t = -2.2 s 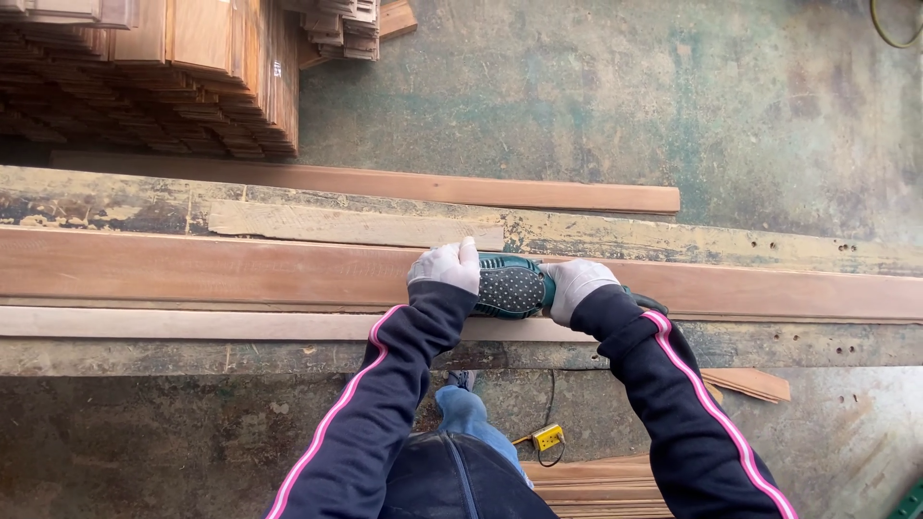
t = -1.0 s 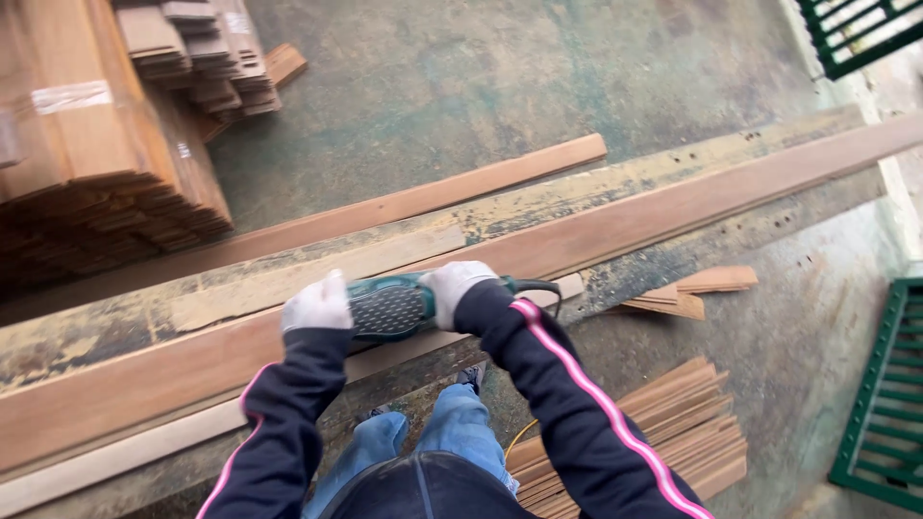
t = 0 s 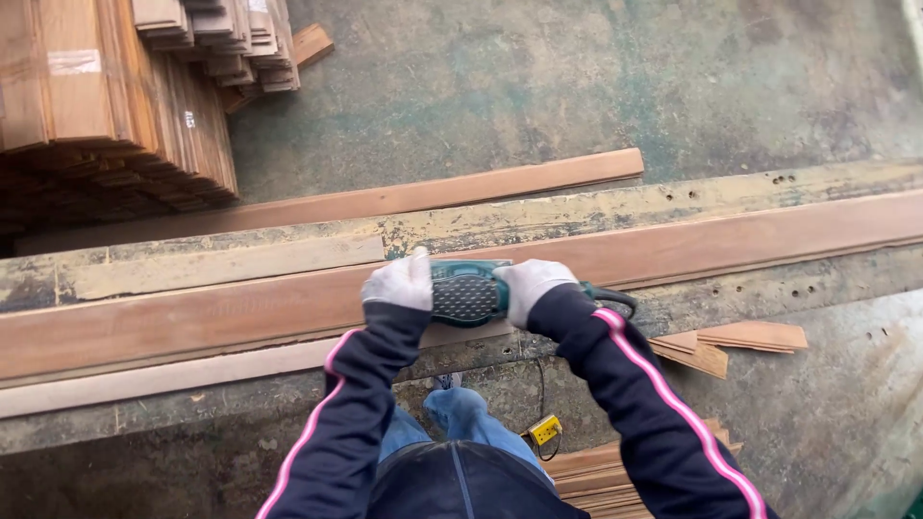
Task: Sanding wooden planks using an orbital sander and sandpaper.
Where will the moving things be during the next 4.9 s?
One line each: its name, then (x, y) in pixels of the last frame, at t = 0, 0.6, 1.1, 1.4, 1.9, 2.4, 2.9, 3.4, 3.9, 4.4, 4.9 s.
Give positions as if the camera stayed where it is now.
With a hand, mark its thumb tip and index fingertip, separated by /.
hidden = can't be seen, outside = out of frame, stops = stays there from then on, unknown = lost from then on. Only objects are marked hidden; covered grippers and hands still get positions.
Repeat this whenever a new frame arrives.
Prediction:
teal orbital sander: (460, 293) (588, 273) (541, 270) (500, 272) (427, 283) (360, 295) (302, 301) (278, 308) (246, 314) (223, 315) (266, 309)
left hand: (419, 251)/(421, 275) (543, 232)/(541, 256) (492, 231)/(495, 254) (448, 235)/(458, 255) (370, 246)/(385, 265) (298, 257)/(319, 273) (233, 263)/(261, 280) (217, 265)/(244, 281) (186, 274)/(214, 288) (167, 275)/(194, 293) (208, 268)/(236, 285)
right hand: (513, 304)/(502, 291) (616, 296)/(621, 272) (575, 292)/(575, 266) (540, 296)/(535, 266) (471, 303)/(470, 276) (404, 317)/(404, 289) (351, 322)/(354, 294) (321, 327)/(319, 295) (293, 330)/(298, 304) (269, 333)/(276, 308) (308, 326)/(313, 303)

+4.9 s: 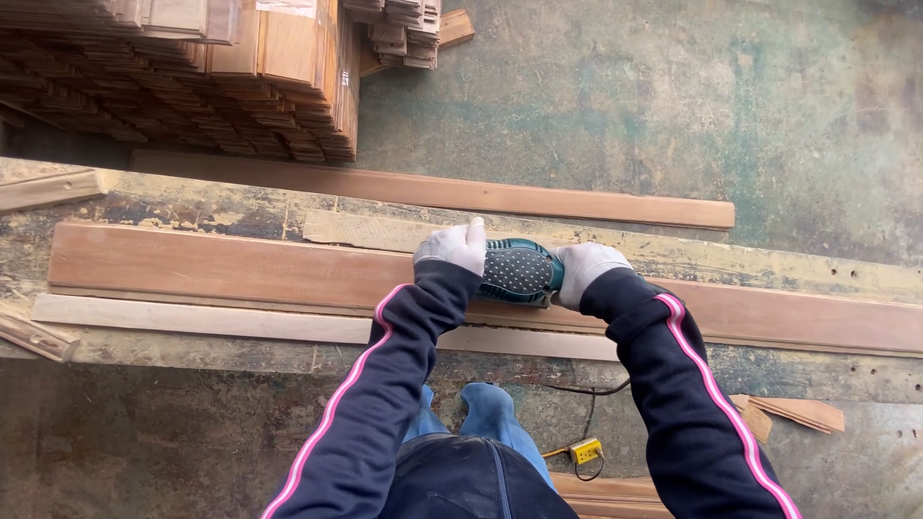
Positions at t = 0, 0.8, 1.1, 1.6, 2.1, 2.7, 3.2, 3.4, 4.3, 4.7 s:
teal orbital sander: (509, 271) (576, 278) (509, 273) (473, 282) (606, 301) (641, 307) (638, 311) (626, 308) (557, 299) (596, 302)
left hand: (476, 220)/(475, 240) (545, 229)/(540, 250) (474, 225)/(473, 246) (436, 235)/(437, 255) (578, 256)/(568, 275) (620, 265)/(610, 282) (615, 269)/(606, 283) (604, 267)/(595, 282) (529, 257)/(523, 271) (572, 258)/(562, 271)
right hand: (553, 297)/(551, 276) (611, 308)/(610, 281) (549, 297)/(547, 275) (533, 294)/(521, 281) (636, 323)/(636, 305) (664, 332)/(663, 307) (664, 335)/(663, 313) (656, 334)/(652, 312) (605, 320)/(594, 302) (641, 324)/(624, 301)

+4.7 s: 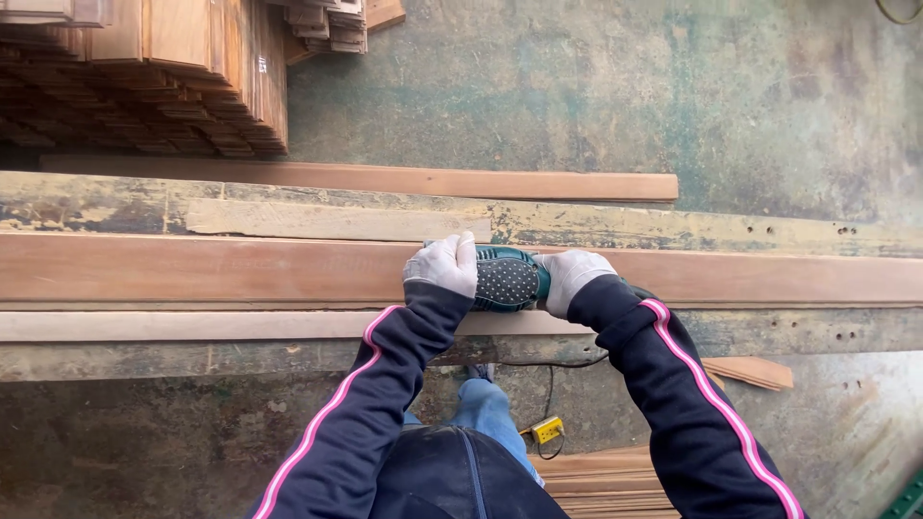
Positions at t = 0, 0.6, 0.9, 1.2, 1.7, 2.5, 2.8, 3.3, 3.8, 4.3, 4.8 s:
teal orbital sander: (499, 278) (691, 272) (710, 276) (698, 275) (696, 275) (689, 265) (680, 267) (674, 278) (605, 264) (650, 272) (729, 264)
left hand: (467, 235)/(464, 250) (669, 233)/(655, 250) (692, 237)/(676, 254) (679, 237)/(665, 253) (675, 235)/(662, 249) (669, 225)/(655, 239) (659, 228)/(646, 243) (648, 238)/(638, 253) (577, 223)/(570, 241) (621, 232)/(614, 250) (712, 226)/(694, 243)
right hand: (545, 297)/(531, 276) (710, 296)/(708, 274) (727, 296)/(726, 275) (718, 299)/(715, 276) (720, 299)/(711, 273) (715, 288)/(703, 261) (712, 293)/(704, 268) (698, 302)/(689, 272) (644, 288)/(635, 262) (682, 296)/(673, 270) (745, 287)/(740, 264)

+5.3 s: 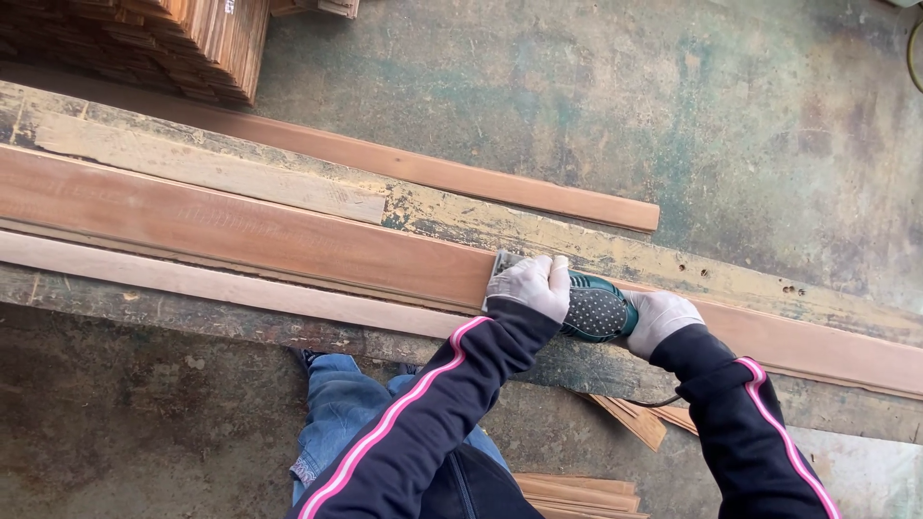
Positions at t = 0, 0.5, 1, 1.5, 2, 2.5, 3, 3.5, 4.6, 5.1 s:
teal orbital sander: (586, 306) (579, 304) (473, 290) (427, 259) (428, 276) (362, 248) (417, 269) (362, 249) (388, 261) (316, 231)
left hand: (562, 259)/(552, 274) (554, 253)/(545, 270) (445, 236)/(443, 256) (401, 204)/(405, 224) (391, 220)/(396, 241) (324, 191)/(339, 211) (371, 213)/(379, 235) (319, 196)/(332, 216) (339, 203)/(354, 223) (266, 176)/(286, 195)
right hand: (605, 336)/(613, 313) (597, 335)/(606, 309) (501, 323)/(504, 294) (458, 300)/(468, 275) (454, 310)/(465, 286) (402, 284)/(406, 260) (448, 305)/(456, 276) (397, 285)/(403, 255) (422, 298)/(434, 273) (357, 270)/(369, 247)

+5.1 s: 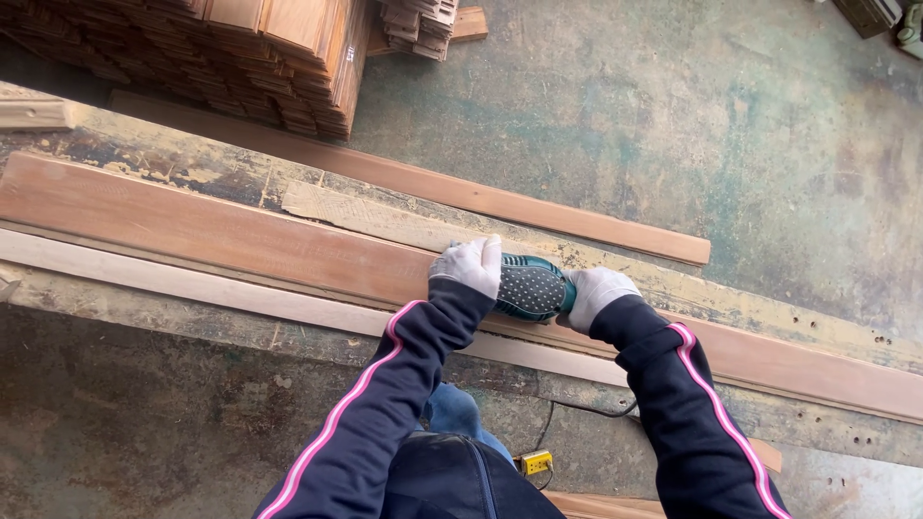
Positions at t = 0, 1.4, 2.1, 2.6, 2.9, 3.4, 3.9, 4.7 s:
teal orbital sander: (524, 285) (536, 299) (568, 330) (524, 313) (481, 285) (415, 261) (401, 254) (395, 253)
left hand: (495, 239)/(493, 251) (508, 250)/(505, 264) (543, 287)/(538, 296) (499, 265)/(495, 278) (453, 234)/(451, 249) (380, 208)/(387, 225) (361, 200)/(370, 217) (357, 201)/(364, 216)
right hand: (560, 321)/(563, 299) (572, 333)/(571, 309) (595, 362)/(598, 339) (560, 344)/(557, 320) (519, 321)/(522, 296) (460, 296)/(466, 275) (444, 286)/(454, 268) (433, 286)/(434, 261)

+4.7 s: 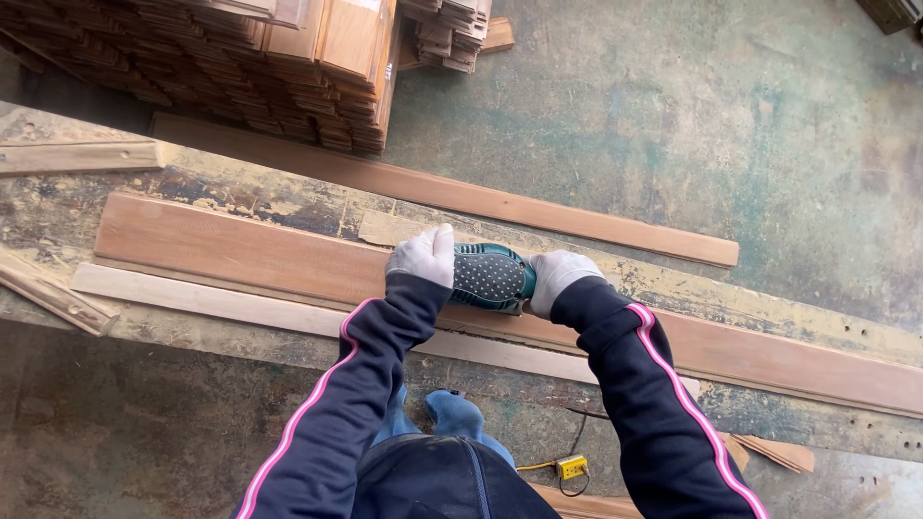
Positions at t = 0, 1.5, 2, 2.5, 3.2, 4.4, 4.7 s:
teal orbital sander: (482, 275) (516, 281) (570, 289) (568, 286) (545, 281) (487, 277) (468, 274)
left hand: (446, 227)/(446, 239) (483, 231)/(482, 245) (539, 239)/(534, 253) (540, 235)/(534, 248) (514, 232)/(510, 246) (452, 228)/(453, 242) (430, 225)/(433, 239)
right hand: (522, 306)/(518, 281) (558, 313)/(554, 290) (607, 323)/(605, 296) (604, 319)/(599, 292) (585, 313)/(581, 289) (529, 306)/(525, 281) (505, 302)/(503, 277)

